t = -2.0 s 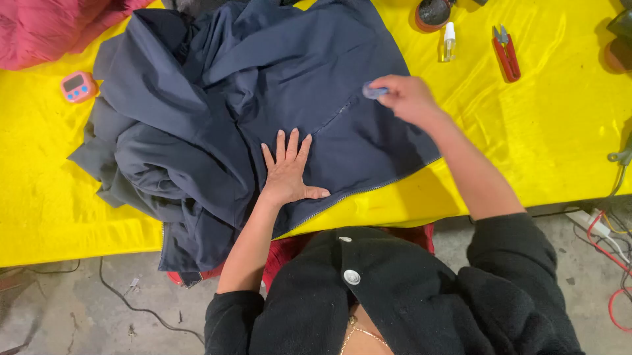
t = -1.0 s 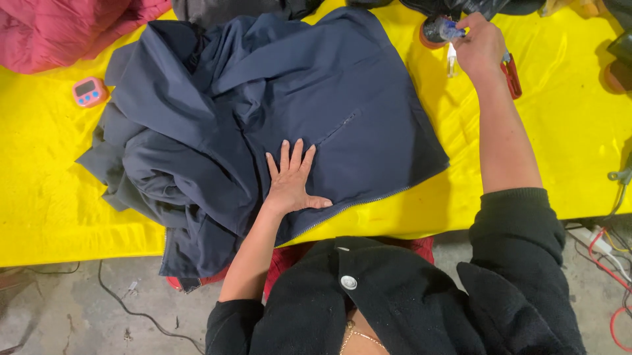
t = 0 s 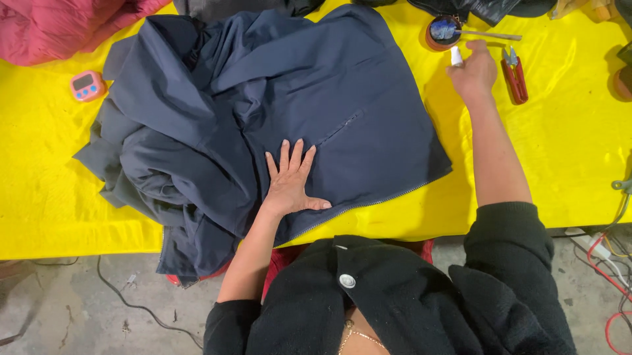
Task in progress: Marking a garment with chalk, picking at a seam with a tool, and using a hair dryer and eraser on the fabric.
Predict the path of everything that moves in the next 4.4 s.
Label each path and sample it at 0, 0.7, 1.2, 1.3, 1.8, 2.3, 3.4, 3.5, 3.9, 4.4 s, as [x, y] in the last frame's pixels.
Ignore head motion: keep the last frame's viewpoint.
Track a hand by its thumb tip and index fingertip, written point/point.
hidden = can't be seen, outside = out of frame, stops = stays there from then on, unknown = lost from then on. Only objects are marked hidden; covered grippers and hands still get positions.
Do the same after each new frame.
small clear spray bottle with white top: [457, 62] [404, 121] [417, 117] [416, 118] [397, 98] [426, 110] [409, 165] [439, 147] [447, 155] [401, 148]
right hand: [449, 67]/[467, 47] [412, 120]/[403, 89] [410, 119]/[412, 96] [413, 121]/[411, 99] [386, 115]/[390, 88] [417, 121]/[421, 97] [402, 179]/[396, 156] [431, 154]/[435, 131] [434, 158]/[437, 141] [392, 160]/[389, 142]

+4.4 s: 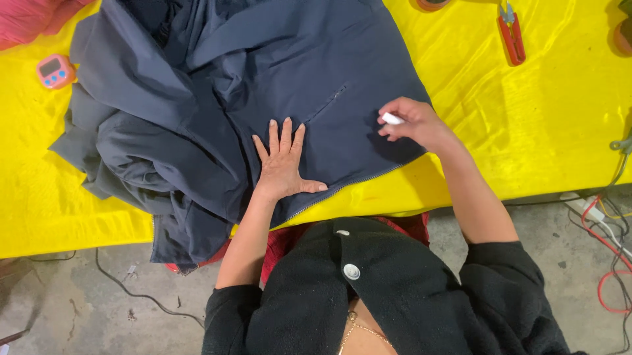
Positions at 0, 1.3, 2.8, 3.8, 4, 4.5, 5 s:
small clear spray bottle with white top: [394, 119] [346, 101] [351, 149] [369, 84] [386, 51] [421, 102] [401, 104]
left hand: [328, 191]/[302, 125] [329, 191]/[309, 126] [344, 187]/[317, 128] stops
right hand: [386, 133]/[382, 114] [337, 109]/[334, 90] [349, 158]/[338, 140] [355, 91]/[355, 77] [372, 49]/[376, 34] [414, 111]/[410, 93] [389, 111]/[389, 92]

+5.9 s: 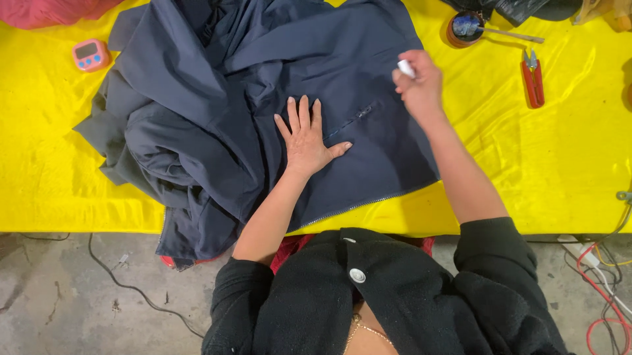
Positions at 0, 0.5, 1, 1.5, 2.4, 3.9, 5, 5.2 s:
small clear spray bottle with white top: [408, 71] [343, 96] [384, 79] [407, 50] [404, 89] [383, 64] [405, 92] [380, 102]
left hand: [351, 143]/[316, 101] [349, 146]/[326, 104] [352, 146]/[327, 115] [354, 138]/[325, 105] [353, 140]/[331, 91] stops
right hand: [395, 73]/[399, 59] [333, 103]/[333, 94] [372, 91]/[374, 69] [400, 52]/[399, 39] [398, 93]/[392, 81] [369, 64]/[374, 44] [392, 97]/[392, 80] [373, 112]/[370, 97]

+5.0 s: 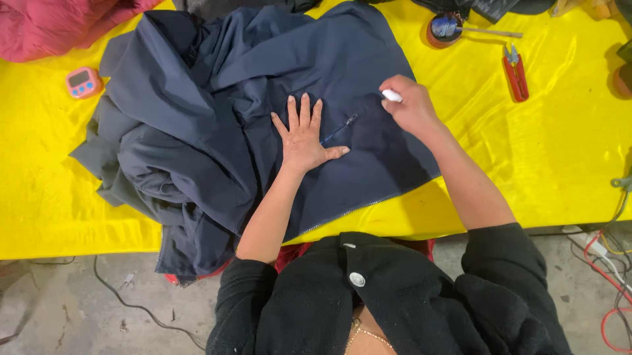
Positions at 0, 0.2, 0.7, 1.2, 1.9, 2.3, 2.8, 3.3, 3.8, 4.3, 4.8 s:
small clear spray bottle with white top: [393, 97] [369, 109] [342, 92] [392, 101] [387, 138] [426, 127] [414, 85] [407, 66] [398, 52] [357, 89] [396, 84]
left hand: [347, 151]/[320, 101] [347, 151]/[320, 101] [349, 150]/[318, 101] [348, 151]/[319, 100] [347, 151]/[320, 101] [367, 170]/[358, 124] [368, 169]/[361, 127] [368, 170]/[361, 126] [364, 167]/[345, 117] [365, 169]/[346, 117] [364, 169]/[355, 120]
right hand: [380, 103]/[379, 86] [363, 119]/[359, 104] [332, 99]/[329, 83] [381, 106]/[381, 93] [374, 142]/[370, 127] [412, 130]/[419, 114] [401, 75]/[405, 66] [394, 72]/[401, 55] [394, 58]/[392, 42] [341, 88]/[344, 76] [385, 87]/[386, 73]

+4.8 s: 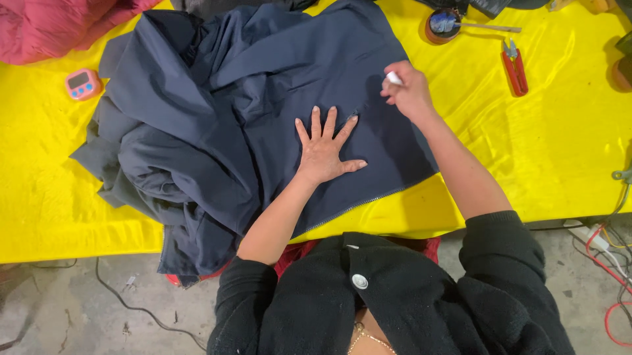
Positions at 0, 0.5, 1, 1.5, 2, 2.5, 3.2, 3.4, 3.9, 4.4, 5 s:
small clear spray bottle with white top: [395, 80] [402, 105] [408, 145] [438, 135] [389, 105] [457, 76] [454, 86] stops
red thread snips: [515, 67] [515, 67] [515, 67] [515, 67] [515, 67] [515, 67] [515, 67] [512, 62] [513, 69] [410, 98] [387, 100]
left hand: [364, 166]/[354, 117] [365, 169]/[359, 121] [378, 189]/[386, 147] [380, 208]/[399, 176] [376, 206]/[387, 183] [350, 212]/[363, 200] [327, 216]/[348, 213] [333, 219]/[346, 210] [325, 185]/[327, 169] [341, 142]/[339, 133] [351, 139]/[344, 131]
right hand: [384, 84]/[385, 69] [389, 108]/[389, 91] [398, 153]/[395, 136] [421, 144]/[423, 119] [377, 117]/[373, 101] [452, 79]/[459, 55] [489, 80]/[505, 59] [493, 78]/[518, 58] [509, 87]/[516, 74] [412, 104]/[406, 89] [393, 97]/[375, 91]

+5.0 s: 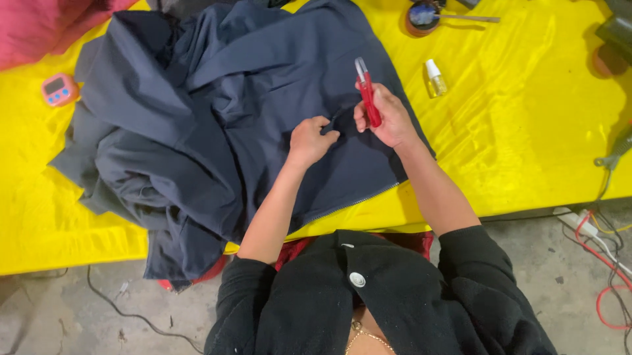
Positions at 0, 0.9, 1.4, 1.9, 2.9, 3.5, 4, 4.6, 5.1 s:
red thread snips: [367, 93] [341, 128] [356, 113] [353, 111] [337, 120] [347, 123] [345, 127] [353, 117] [360, 109]
left hand: [337, 134]/[330, 126] [329, 136]/[330, 126] [332, 137]/[333, 127] [331, 130]/[333, 124] [324, 141]/[327, 124] [339, 146]/[338, 133] [338, 150]/[331, 145] [355, 163]/[326, 137] [319, 136]/[320, 113]
right hand: [376, 90]/[358, 84] [337, 138]/[337, 119] [354, 120]/[352, 102] [351, 122]/[350, 102] [342, 133]/[340, 116] [339, 129]/[338, 120] [338, 130]/[338, 127] [345, 123]/[343, 116] [345, 119]/[342, 112]

